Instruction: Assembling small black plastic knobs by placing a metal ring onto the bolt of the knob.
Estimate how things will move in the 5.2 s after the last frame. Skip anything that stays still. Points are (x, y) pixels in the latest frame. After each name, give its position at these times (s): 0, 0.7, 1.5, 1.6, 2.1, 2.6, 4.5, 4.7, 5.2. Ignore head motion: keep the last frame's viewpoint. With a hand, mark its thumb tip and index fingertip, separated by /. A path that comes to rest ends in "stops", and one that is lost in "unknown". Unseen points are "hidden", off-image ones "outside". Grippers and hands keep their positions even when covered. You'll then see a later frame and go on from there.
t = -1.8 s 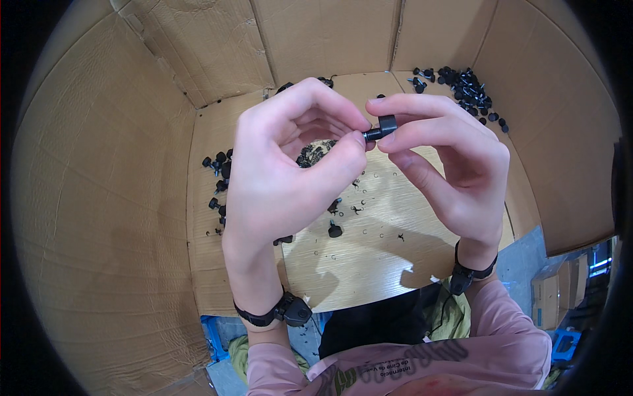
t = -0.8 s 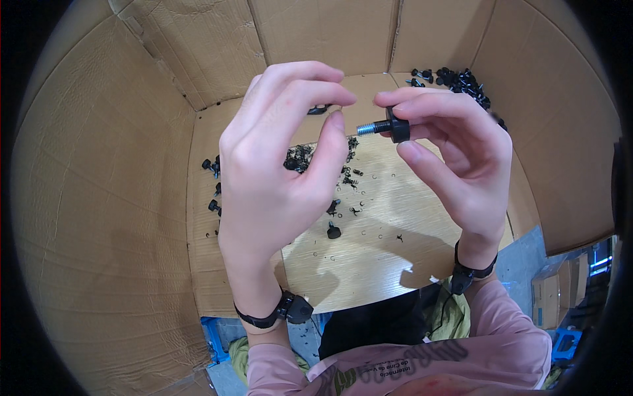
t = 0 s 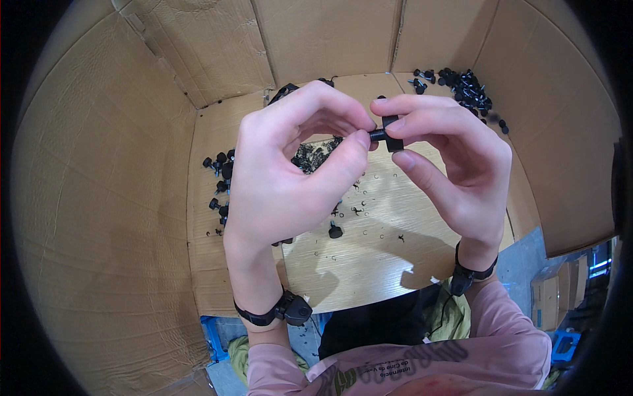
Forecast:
black knob with threaded bolt: (389, 134) (388, 136) (394, 119) (396, 115) (400, 109) (419, 96) (440, 95) (459, 92) (454, 82)
thin black plastic strand: hidden hidden (366, 123) (366, 118) (362, 105) (359, 93) (340, 84) (315, 76) (378, 92)
left hand: (360, 138)/(364, 118) (366, 149)/(362, 120) (359, 136)/(368, 105) (358, 134)/(366, 105) (366, 116)/(364, 106) (336, 98)/(323, 88) (257, 89)/(253, 85) (202, 90)/(197, 89) (296, 116)/(295, 101)
right hand: (402, 163)/(397, 128) (402, 163)/(395, 134) (405, 142)/(403, 98) (407, 138)/(407, 93) (408, 132)/(411, 87) (431, 117)/(431, 75) (453, 113)/(453, 73) (468, 108)/(471, 72) (460, 104)/(470, 65)

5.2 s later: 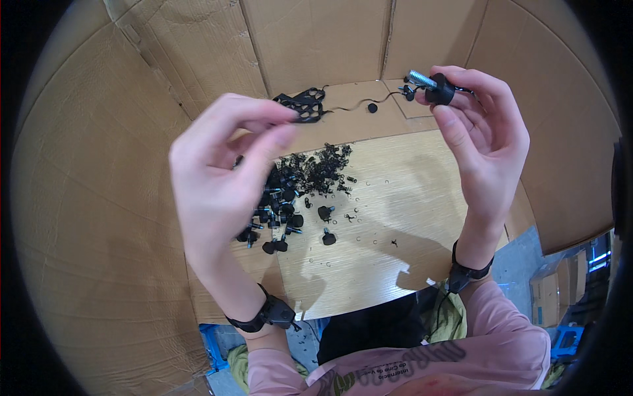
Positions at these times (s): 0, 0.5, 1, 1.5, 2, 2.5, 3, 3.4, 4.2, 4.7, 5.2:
black knob with threaded bolt: (436, 88) (388, 114) (391, 119) (383, 117) (366, 140) hidden hidden hidden hidden hidden hidden
black knob with threaded bolt: (324, 213) (324, 213) (324, 213) (324, 213) (324, 213) (324, 213) (327, 214) (329, 188) (369, 110) (388, 98) (417, 91)
thin black plastic strand: (362, 102) (353, 109) (345, 117) (336, 125) (258, 89) hidden hidden hidden hidden hidden hidden
left hand: (284, 128)/(282, 114) (375, 131)/(367, 114) (371, 129)/(369, 117) (356, 118)/(342, 116) (253, 96)/(251, 94) (280, 127)/(280, 121) (326, 218)/(314, 205) (324, 201)/(319, 191) (345, 121)/(344, 102) (341, 111)/(345, 103) (320, 102)/(315, 92)
right hand: (443, 110)/(452, 70) (389, 145)/(407, 110) (390, 151)/(413, 105) (393, 140)/(401, 91) (395, 131)/(367, 118) (509, 267)/(512, 247) (557, 353)/(518, 386) (524, 348)/(505, 347) (361, 125)/(370, 102) (370, 117)/(380, 94) (427, 88)/(398, 82)

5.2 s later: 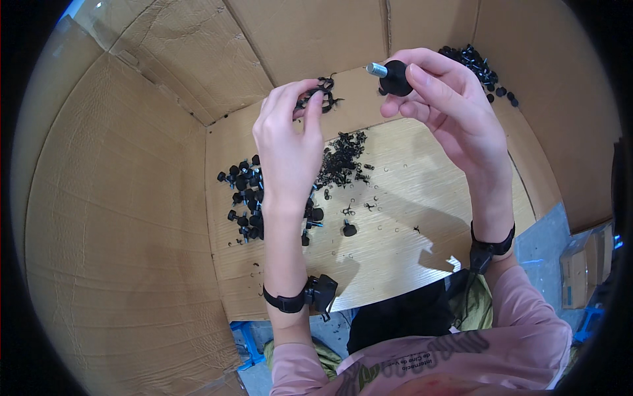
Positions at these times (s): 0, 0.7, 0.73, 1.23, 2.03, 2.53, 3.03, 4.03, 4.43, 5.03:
black knob with threaded bolt: (394, 77) (371, 118) (367, 118) (354, 121) (352, 117) (351, 125) (353, 107) (444, 54) (402, 78) (361, 122)
thin black plastic strand: hidden hidden hidden hidden hidden (355, 119) (334, 99) (307, 75) (378, 102) (365, 134)
left hand: (319, 95)/(312, 87) (356, 128)/(357, 104) (356, 127)/(357, 104) (347, 123)/(352, 105) (361, 129)/(353, 100) (343, 132)/(353, 104) (349, 112)/(347, 103) (191, 118)/(191, 117) (302, 123)/(308, 102) (364, 111)/(356, 99)
right hand: (420, 68)/(390, 65) (385, 89)/(376, 99) (385, 87)/(374, 88) (382, 135)/(369, 88) (384, 123)/(373, 80) (382, 137)/(375, 92) (378, 114)/(378, 81) (452, 62)/(447, 34) (415, 94)/(414, 53) (397, 131)/(385, 89)

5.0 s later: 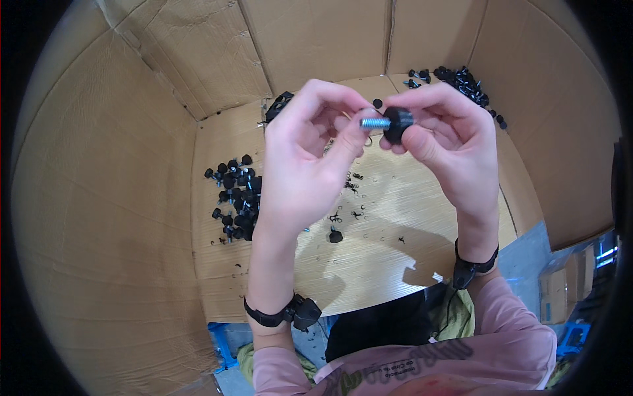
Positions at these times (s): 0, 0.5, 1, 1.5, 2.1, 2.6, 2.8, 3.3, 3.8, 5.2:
black knob with threaded bolt: (394, 124) (404, 107) (390, 119) (444, 71) (418, 89) hidden hidden hidden hidden hidden
black knob with threaded bolt: (335, 237) (335, 237) (335, 237) (335, 237) (335, 237) (334, 236) (329, 203) (381, 132) (392, 141) (384, 138)
thin black plastic strand: (369, 141) (398, 132) (352, 147) hidden hidden hidden hidden hidden hidden hidden
left hand: (371, 119)/(364, 106) (373, 138)/(374, 132) (361, 119)/(352, 111) (362, 167)/(355, 160) (315, 159)/(305, 142) (323, 154)/(313, 131) (325, 145)/(318, 126) (366, 147)/(364, 121) (364, 155)/(360, 139) (357, 152)/(360, 127)
right hand: (403, 140)/(393, 101) (410, 110)/(404, 87) (390, 124)/(386, 98) (457, 69)/(456, 51) (421, 92)/(426, 70) (330, 244)/(334, 224) (340, 220)/(335, 205) (381, 150)/(391, 113) (390, 165)/(402, 128) (387, 167)/(394, 123)

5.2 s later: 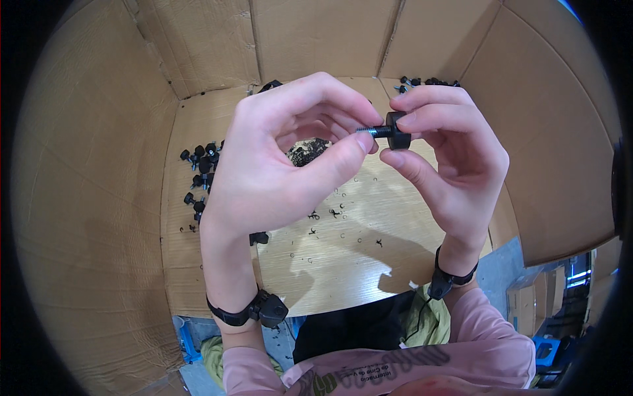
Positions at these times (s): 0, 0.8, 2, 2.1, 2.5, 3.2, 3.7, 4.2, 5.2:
black knob with threaded bolt: (394, 131) (388, 134) (391, 134) (387, 133) (378, 128) (415, 105) (425, 108) (467, 95) (423, 124)
thin black plastic strand: hidden hidden hidden (371, 124) (364, 115) (348, 94) (347, 85) (283, 64) (351, 146)
left hand: (361, 142)/(368, 116) (372, 145)/(367, 119) (358, 149)/(376, 123) (360, 147)/(375, 115) (349, 129)/(358, 110) (371, 94)/(359, 85) (267, 53)/(277, 54) (112, 90)/(125, 77) (393, 134)/(389, 111)
right hand: (388, 163)/(405, 117) (389, 162)/(400, 142) (396, 158)/(404, 120) (394, 158)/(400, 126) (385, 149)/(389, 116) (408, 121)/(415, 89) (423, 129)/(437, 90) (465, 108)/(474, 78) (415, 153)/(445, 102)

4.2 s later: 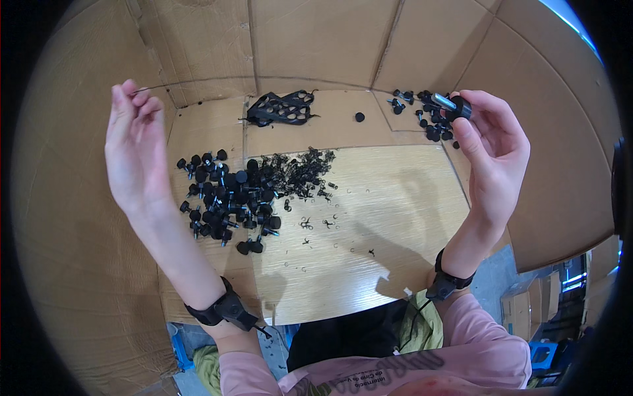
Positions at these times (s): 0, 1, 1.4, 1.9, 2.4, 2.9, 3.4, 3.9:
black knob with threaded bolt: (456, 109) (414, 138) (409, 161) (384, 140) hidden hidden hidden hidden
thin black plastic strand: (282, 78) (346, 159) hidden hidden hidden hidden hidden hidden
left hand: (116, 94)/(129, 82) (385, 148)/(382, 126) (337, 98)/(329, 91) (293, 111)/(293, 102) (286, 131)/(278, 126) (263, 187)/(257, 178) (212, 123)/(203, 124) (205, 148)/(201, 149)
right hand: (455, 122)/(464, 92) (406, 165)/(435, 117) (417, 181)/(416, 132) (396, 141)/(386, 129) (581, 246)/(550, 285) (553, 312)/(544, 318) (512, 322)/(503, 325) (448, 236)/(429, 243)

